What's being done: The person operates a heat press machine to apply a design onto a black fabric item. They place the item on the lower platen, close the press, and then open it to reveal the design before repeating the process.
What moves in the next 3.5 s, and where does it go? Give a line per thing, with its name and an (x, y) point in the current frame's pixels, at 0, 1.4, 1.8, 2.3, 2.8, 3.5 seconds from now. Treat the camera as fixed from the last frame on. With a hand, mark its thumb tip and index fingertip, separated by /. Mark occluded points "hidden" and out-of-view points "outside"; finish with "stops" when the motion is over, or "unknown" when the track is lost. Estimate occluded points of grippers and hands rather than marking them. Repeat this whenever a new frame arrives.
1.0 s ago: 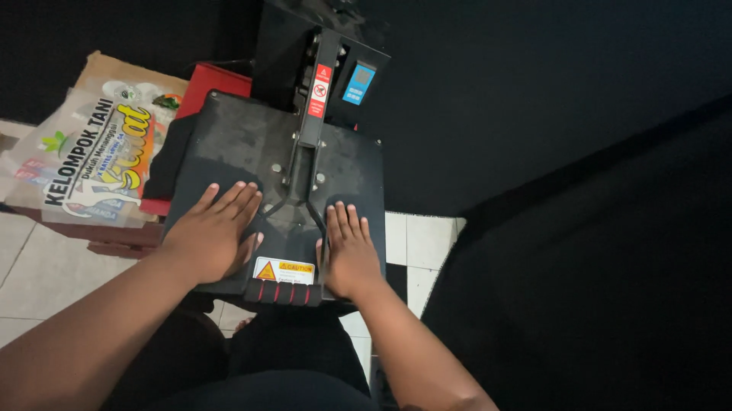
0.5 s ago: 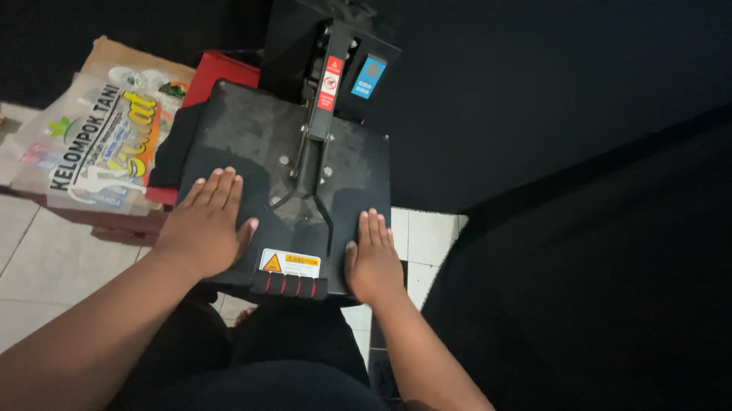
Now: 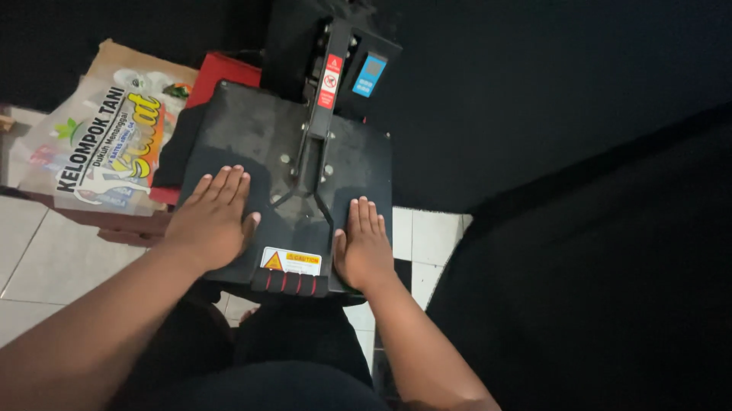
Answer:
left hand: (257, 217)/(243, 178) (262, 208)/(248, 171) (262, 213)/(247, 173) (250, 222)/(257, 188) (288, 289)/(280, 257) (175, 250)/(202, 230)
right hand: (338, 235)/(355, 204) (338, 227)/(358, 198) (339, 225)/(358, 196) (347, 245)/(359, 214) (349, 244)/(361, 213) (384, 266)/(381, 247)

